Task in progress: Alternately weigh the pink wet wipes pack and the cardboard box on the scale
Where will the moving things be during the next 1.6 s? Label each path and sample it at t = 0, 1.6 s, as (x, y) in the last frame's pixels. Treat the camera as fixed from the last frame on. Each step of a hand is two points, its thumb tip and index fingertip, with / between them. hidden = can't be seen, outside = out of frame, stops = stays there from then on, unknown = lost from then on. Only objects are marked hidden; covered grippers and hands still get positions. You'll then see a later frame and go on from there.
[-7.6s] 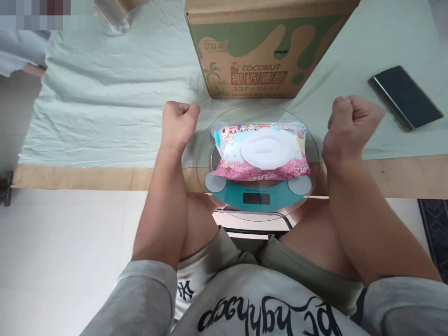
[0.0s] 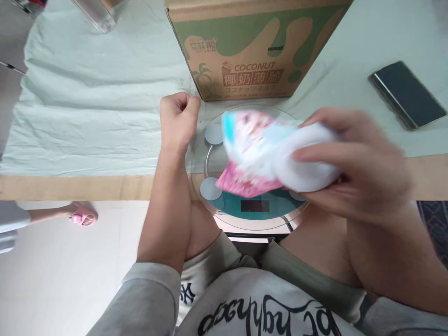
left hand: (194, 101)/(189, 117) (203, 123)/(199, 132)

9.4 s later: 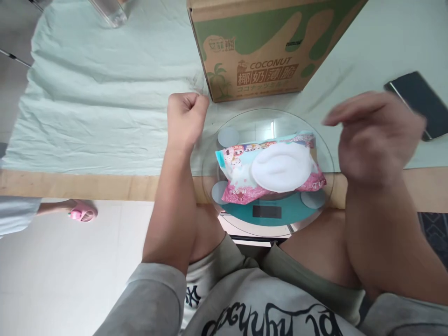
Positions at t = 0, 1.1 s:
left hand: (199, 104)/(190, 116) (217, 122)/(213, 129)

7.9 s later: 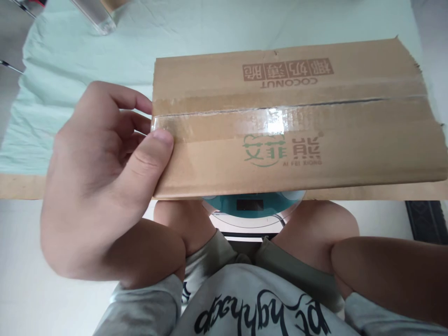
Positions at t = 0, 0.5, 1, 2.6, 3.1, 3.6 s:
pink wet wipes pack: hidden hidden (332, 126) (321, 108) hidden hidden
coconut cardboard box: (294, 119) (285, 80) (276, 41) (246, 31) stops

